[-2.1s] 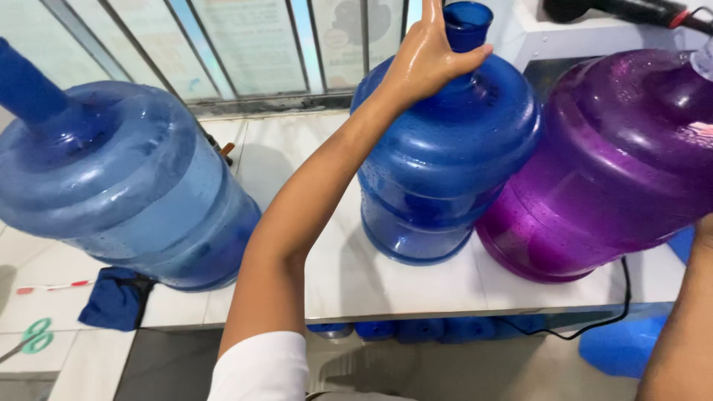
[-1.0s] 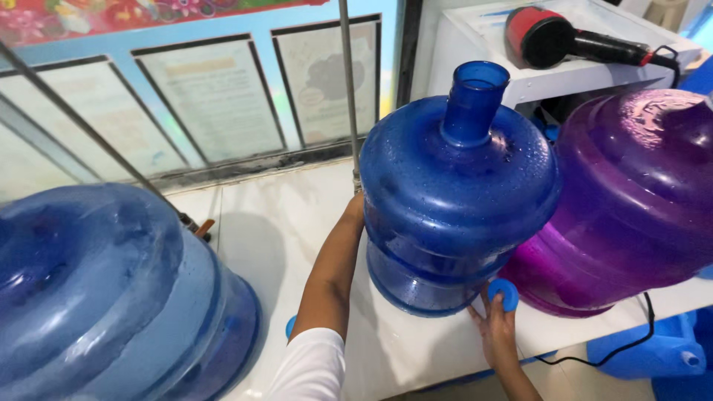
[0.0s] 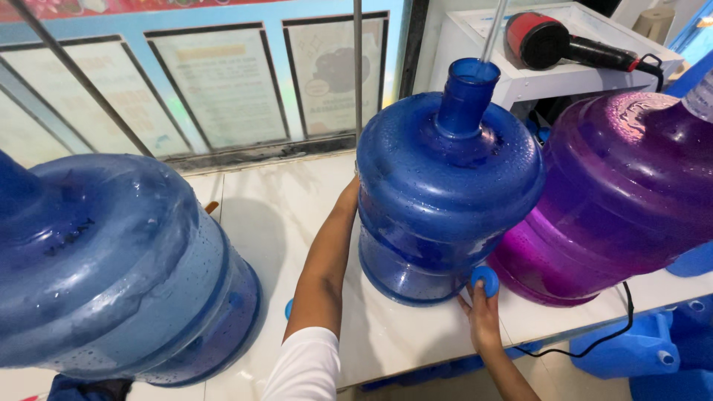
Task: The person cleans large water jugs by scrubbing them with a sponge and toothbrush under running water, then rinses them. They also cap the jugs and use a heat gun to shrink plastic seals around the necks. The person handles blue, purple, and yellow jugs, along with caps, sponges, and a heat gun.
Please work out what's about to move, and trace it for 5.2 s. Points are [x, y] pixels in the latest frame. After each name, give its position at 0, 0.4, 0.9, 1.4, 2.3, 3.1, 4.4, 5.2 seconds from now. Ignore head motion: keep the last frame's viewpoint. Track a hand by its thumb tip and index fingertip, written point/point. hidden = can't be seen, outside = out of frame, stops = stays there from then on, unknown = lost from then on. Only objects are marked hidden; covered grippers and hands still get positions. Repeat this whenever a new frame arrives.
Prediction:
blue jug cap: [483, 281] [409, 317] [330, 291] [312, 295] stops
light blue jug cap: [290, 309] [290, 309] [286, 315] outside outside outside outside outside
left hand: [384, 154]/[393, 157] [346, 199]/[344, 192] [310, 311]/[297, 289] [163, 387]/[143, 368] outside outside outside outside
right hand: [482, 284]/[485, 272] [418, 322]/[412, 299] [332, 295]/[321, 267] [244, 234]/[241, 218] unknown

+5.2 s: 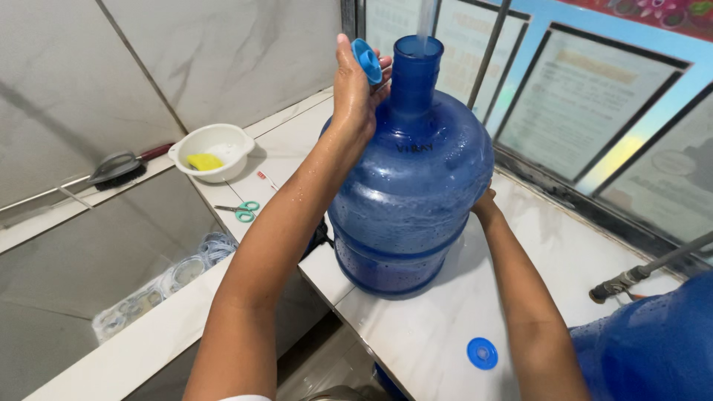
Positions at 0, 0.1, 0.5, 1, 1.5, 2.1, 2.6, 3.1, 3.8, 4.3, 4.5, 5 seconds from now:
light blue jug cap: [367, 61] [368, 60] [370, 60] [369, 61] [369, 62] [371, 63] [372, 63] [371, 63] [368, 63] [344, 49] [267, 121] [286, 94]
left hand: [341, 37]/[381, 52] [343, 37]/[383, 52] [344, 36]/[383, 50] [343, 37]/[383, 51] [343, 37]/[382, 49] [344, 42]/[384, 53] [345, 43]/[387, 54] [344, 43]/[386, 53] [340, 40]/[381, 51] [312, 26]/[355, 36] [257, 93]/[276, 109] [270, 66]/[295, 79]
right hand: [432, 173]/[436, 152] [429, 168]/[433, 146] [422, 158]/[426, 136] [423, 158]/[428, 135] [436, 174]/[444, 148] [449, 194]/[464, 170] [442, 177]/[450, 151] [440, 166]/[446, 141] [442, 178]/[450, 151] [445, 199]/[457, 183] [446, 206]/[456, 192] [437, 190]/[448, 168]

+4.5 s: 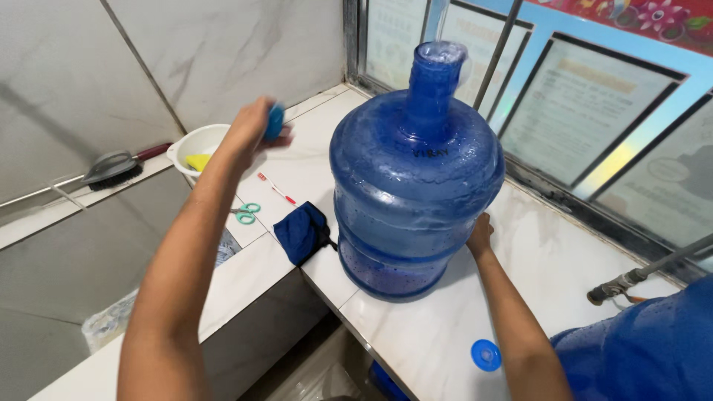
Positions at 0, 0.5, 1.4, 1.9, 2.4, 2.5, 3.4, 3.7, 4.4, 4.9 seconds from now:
light blue jug cap: [274, 120] [287, 93] [414, 19] [433, 41] [455, 68] stops
left hand: [265, 92]/[283, 109] [282, 66]/[305, 79] outside/[440, 8] [458, 83]/[456, 77] [419, 87]/[420, 70] [397, 127]/[399, 111] outside outside outside outside
right hand: [448, 208]/[458, 195] [441, 192]/[451, 171] [458, 196]/[480, 177] [455, 30]/[431, 27] [457, 114]/[477, 78] [488, 202]/[511, 163] outside outside outside outside

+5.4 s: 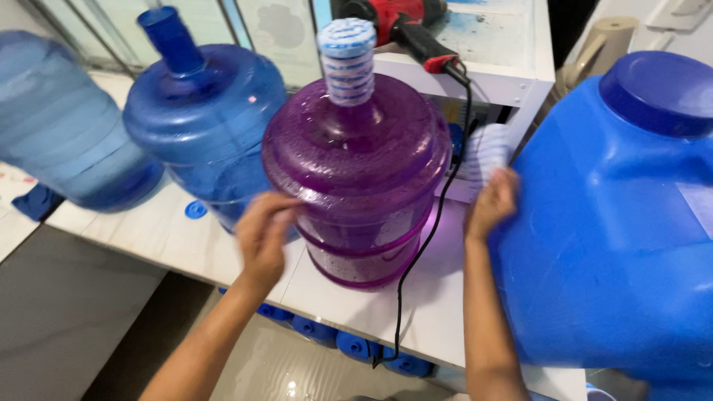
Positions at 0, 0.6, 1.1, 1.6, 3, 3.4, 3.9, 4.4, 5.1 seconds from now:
white plastic shrink seal with blue print: [488, 156] [248, 167] [167, 180] [35, 166] outside outside outside [40, 1] outside
red and black heat gun: [396, 17] [402, 10] hidden hidden [111, 132] [119, 147] [127, 131] [91, 143] outside
left hand: [289, 210]/[299, 202] [233, 167]/[243, 157] [152, 190]/[161, 175] [19, 156]/[30, 152] outside outside outside [62, 25]/[35, 2] [64, 17]/[35, 0]
right hand: [492, 164]/[489, 156] [409, 32]/[425, 15] [430, 16]/outside unknown

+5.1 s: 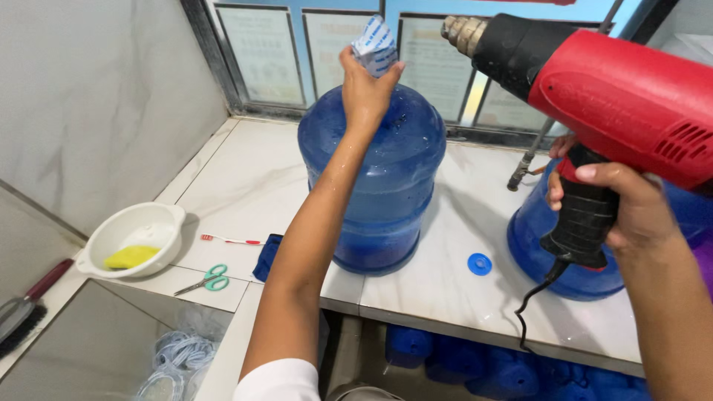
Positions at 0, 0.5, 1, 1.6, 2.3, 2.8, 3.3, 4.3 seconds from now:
white plastic shrink seal with blue print: [375, 47] [376, 52] [375, 60] [371, 63] stops
red and black heat gun: [607, 100] [542, 59] [543, 51] [548, 87] [530, 140] [523, 156] [528, 158] [538, 149]
left hand: [399, 65]/[352, 48] [394, 77]/[357, 56] [389, 89]/[373, 52] [381, 95]/[363, 47] [369, 98]/[351, 58] [338, 42]/[337, 45] [336, 40]/[348, 43] [340, 46]/[341, 41]
right hand: [590, 175]/[569, 163] [536, 128]/[517, 117] [537, 117]/[513, 120] [549, 137]/[523, 141] [523, 180]/[500, 175] [510, 194]/[490, 187] [510, 199]/[490, 188] [509, 192]/[487, 185]

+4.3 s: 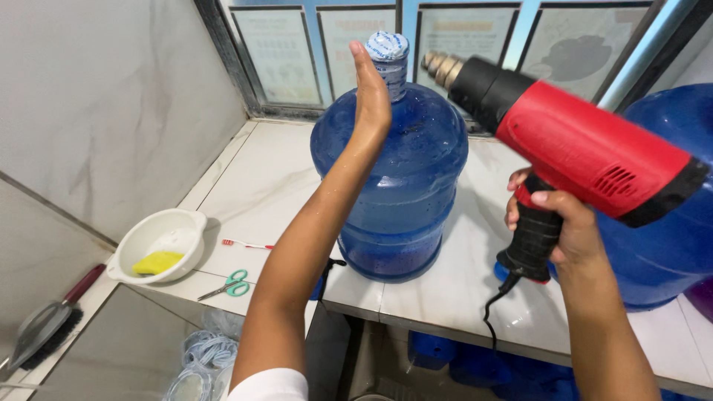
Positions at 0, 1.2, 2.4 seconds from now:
red and black heat gun: [574, 150] outside hidden
left hand: [351, 47]/[354, 39] [515, 136]/[511, 118] [475, 209]/[472, 196]
right hand: [540, 199]/[515, 190] outside [646, 220]/[626, 204]

